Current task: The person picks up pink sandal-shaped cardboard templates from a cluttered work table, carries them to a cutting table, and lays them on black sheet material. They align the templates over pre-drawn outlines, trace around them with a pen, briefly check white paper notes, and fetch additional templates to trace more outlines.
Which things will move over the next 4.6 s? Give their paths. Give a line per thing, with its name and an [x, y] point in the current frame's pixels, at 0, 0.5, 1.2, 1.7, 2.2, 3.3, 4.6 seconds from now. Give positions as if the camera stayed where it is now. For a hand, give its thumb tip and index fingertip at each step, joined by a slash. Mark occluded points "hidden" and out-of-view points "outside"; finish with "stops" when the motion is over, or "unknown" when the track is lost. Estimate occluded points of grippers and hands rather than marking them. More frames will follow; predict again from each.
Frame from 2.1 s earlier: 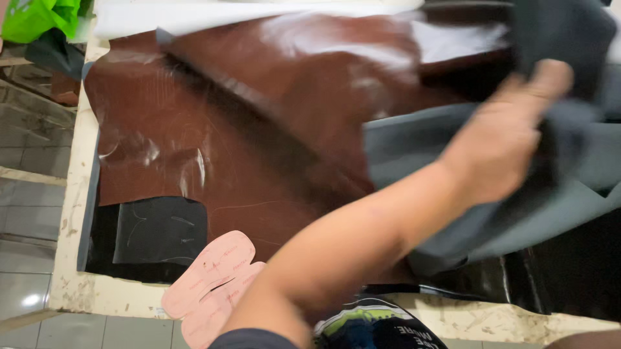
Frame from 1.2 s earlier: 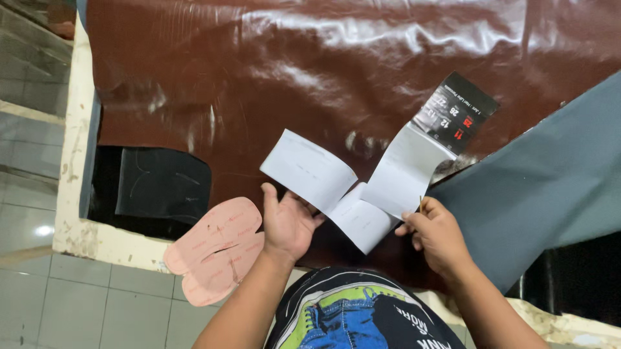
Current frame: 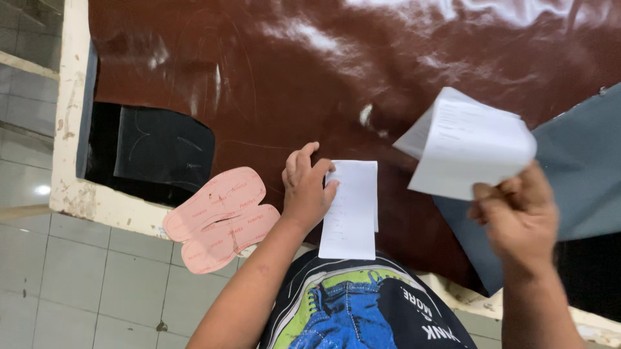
white folded paper note: [349, 208] [352, 207] [342, 189] [342, 187] stops
white paper note with calendar backing: [471, 143] [414, 159] stops
left hand: [336, 185]/[332, 169] [335, 166]/[332, 166] [317, 148]/[314, 134] stops
right hand: [481, 188]/[492, 157] [445, 187]/[459, 167] [432, 149]/[453, 137] [425, 147]/[452, 134] [424, 145]/[450, 133] [422, 148]/[450, 135] [422, 148]/[447, 138]

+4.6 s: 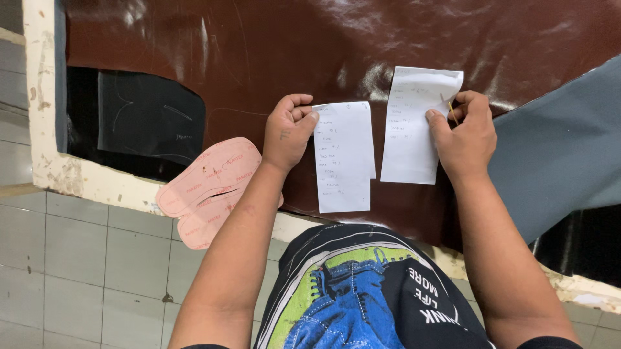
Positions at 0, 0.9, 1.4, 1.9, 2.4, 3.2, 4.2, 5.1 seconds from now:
white paper note with calendar backing: [417, 124] [416, 124] [415, 123] [416, 124] [415, 124] [414, 124] [423, 148] [360, 139]
left hand: [315, 114]/[312, 99] [312, 110]/[311, 99] [314, 111]/[311, 96] [315, 111]/[312, 97] [313, 112]/[311, 98] [313, 112]/[310, 98] [323, 105]/[319, 90] [341, 165]/[336, 129]
right hand: [431, 114]/[459, 102] [430, 114]/[458, 102] [429, 113]/[457, 102] [430, 115]/[458, 103] [430, 114]/[457, 102] [429, 114]/[456, 103] [449, 132]/[445, 117] [409, 138]/[431, 112]

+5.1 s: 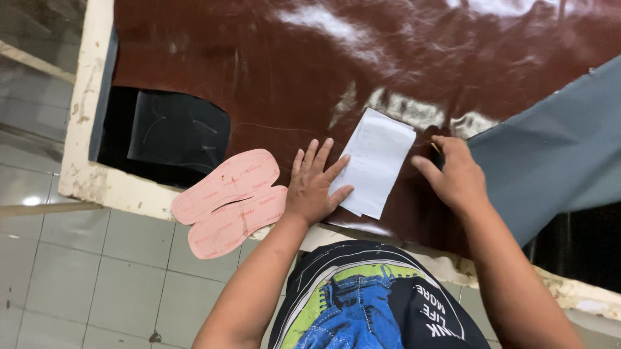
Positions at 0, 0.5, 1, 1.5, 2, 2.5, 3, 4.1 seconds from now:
large brown leather sheet with grey backing: [354, 73] [363, 95] [334, 44] [325, 29] [325, 29] [325, 29] hidden hidden
white folded paper note: [357, 179] [342, 178] [342, 178] [336, 137] [344, 132] hidden hidden hidden
white paper note with calendar backing: [376, 160] [376, 160] [376, 160] [332, 130] [332, 124] hidden hidden hidden
pink double-sole template with printed text: [229, 203] [229, 203] [232, 206] [220, 202] [101, 192] outside outside outside
left hand: [352, 189]/[347, 156] [343, 187]/[334, 155] [248, 188]/[225, 170] [198, 237]/[195, 226] [137, 232]/[141, 229] [28, 318]/[34, 308] outside outside
right hand: [415, 163]/[434, 141] [509, 198]/[519, 185] unknown

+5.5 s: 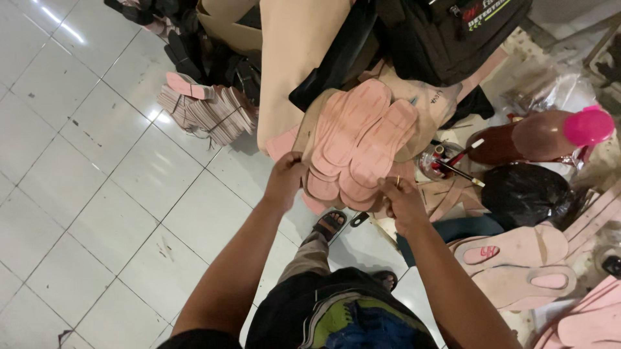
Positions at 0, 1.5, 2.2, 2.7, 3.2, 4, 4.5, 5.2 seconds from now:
stack of pink and tan sole templates: [354, 143] [376, 117] [327, 154] [323, 154] [301, 164] [292, 186] [300, 168] [297, 165]
tan double-sole template with short label: [427, 105] [427, 105] [427, 105] [427, 105] [427, 105] [343, 133] [309, 166] [263, 158]
tan double-sole template marked 57: hidden hidden hidden hidden hidden [404, 102] [404, 102] [312, 173]
left hand: [307, 162]/[310, 155] [308, 107]/[316, 107] [295, 186]/[297, 179] [294, 192]/[303, 188] [265, 198]/[271, 190] [265, 202]/[278, 199] [268, 197]/[273, 192] [252, 193]/[271, 193]
right hand: [380, 178]/[382, 180] [428, 149]/[423, 151] [372, 171]/[374, 173] [405, 138]/[403, 144] [392, 152]/[399, 152] [336, 185]/[332, 194] [383, 143]/[380, 145] [316, 215]/[317, 219]

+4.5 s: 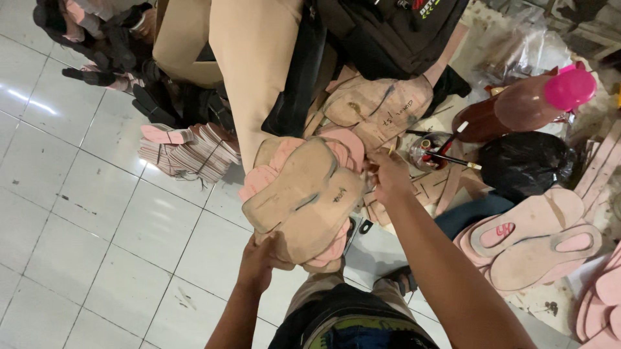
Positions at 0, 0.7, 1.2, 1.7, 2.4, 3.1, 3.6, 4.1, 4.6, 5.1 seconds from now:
stack of pink and tan sole templates: [296, 199] [292, 198] [295, 198] [301, 200] [328, 166] [348, 173] stops
tan double-sole template with short label: [305, 201] [255, 205] [254, 209] [255, 210] [287, 180] [318, 178] stops
tan double-sole template marked 57: [378, 107] [309, 201] [307, 212] [312, 217] [339, 181] [366, 175] stops
tan double-sole template with oval cutouts: [534, 238] [534, 238] [534, 238] [534, 238] [534, 238] [564, 249] outside [605, 286] [607, 299] outside
pink sole templates with red logo: [499, 234] [499, 234] [499, 234] [499, 234] [499, 234] [499, 234] [522, 237] [532, 239] [533, 236] [572, 325]
pink rectangular cardboard sheet: [441, 58] [441, 58] [441, 58] [376, 83] [388, 91] [388, 84] stops
left hand: [272, 234]/[276, 226] [255, 236]/[274, 228] [271, 243]/[274, 233] [275, 245]/[278, 232] [302, 209]/[305, 200] [425, 248]/[419, 237] [477, 250]/[476, 220] [498, 259]/[503, 236] [486, 266]/[489, 249] [518, 329]/[547, 310]
right hand: [372, 150]/[370, 152] [326, 239]/[327, 242] [379, 132]/[399, 123] [431, 71]/[428, 75] [434, 83]/[420, 88] [498, 275]/[547, 285] [581, 312]/[582, 314] [533, 301]/[531, 295] [527, 316]/[524, 311] [522, 326]/[520, 316]

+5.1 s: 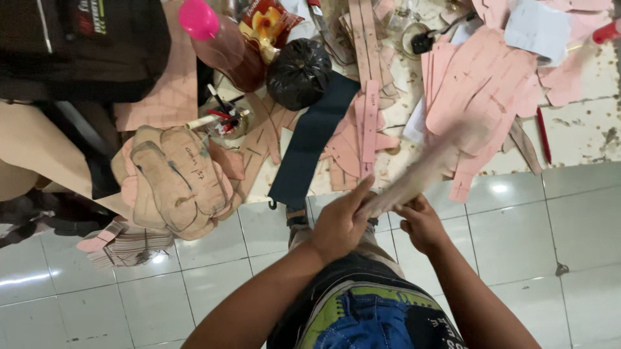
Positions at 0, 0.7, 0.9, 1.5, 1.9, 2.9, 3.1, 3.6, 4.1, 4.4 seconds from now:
pink double-sole template with printed text: [480, 89] [480, 89] [480, 89] [473, 92] [526, 91] [465, 115] [458, 107] stops
tan double-sole template with oval cutouts: [422, 170] [285, 162] [256, 175] [328, 134] [343, 133] stops
pink sole templates with red logo: [412, 176] [279, 124] [264, 178] [327, 150] [335, 146] [317, 165] stops
bundle of pink cardboard strips: [441, 107] [441, 107] [441, 107] [441, 107] [441, 107] [402, 127] [393, 127] [397, 119] [390, 124] [390, 124]
left hand: [360, 214]/[368, 183] [303, 192]/[307, 185] [278, 208]/[284, 199] [311, 168]/[290, 156] [322, 160]/[279, 152] [393, 160]/[392, 160] [384, 162]/[366, 158] [439, 172]/[419, 142] stops
right hand: [395, 200]/[397, 192] [398, 163]/[406, 144] [381, 149]/[390, 127] [472, 134]/[496, 133] [533, 128]/[537, 136] [477, 161]/[482, 165] [534, 105]/[544, 98] [491, 26]/[494, 2] outside outside

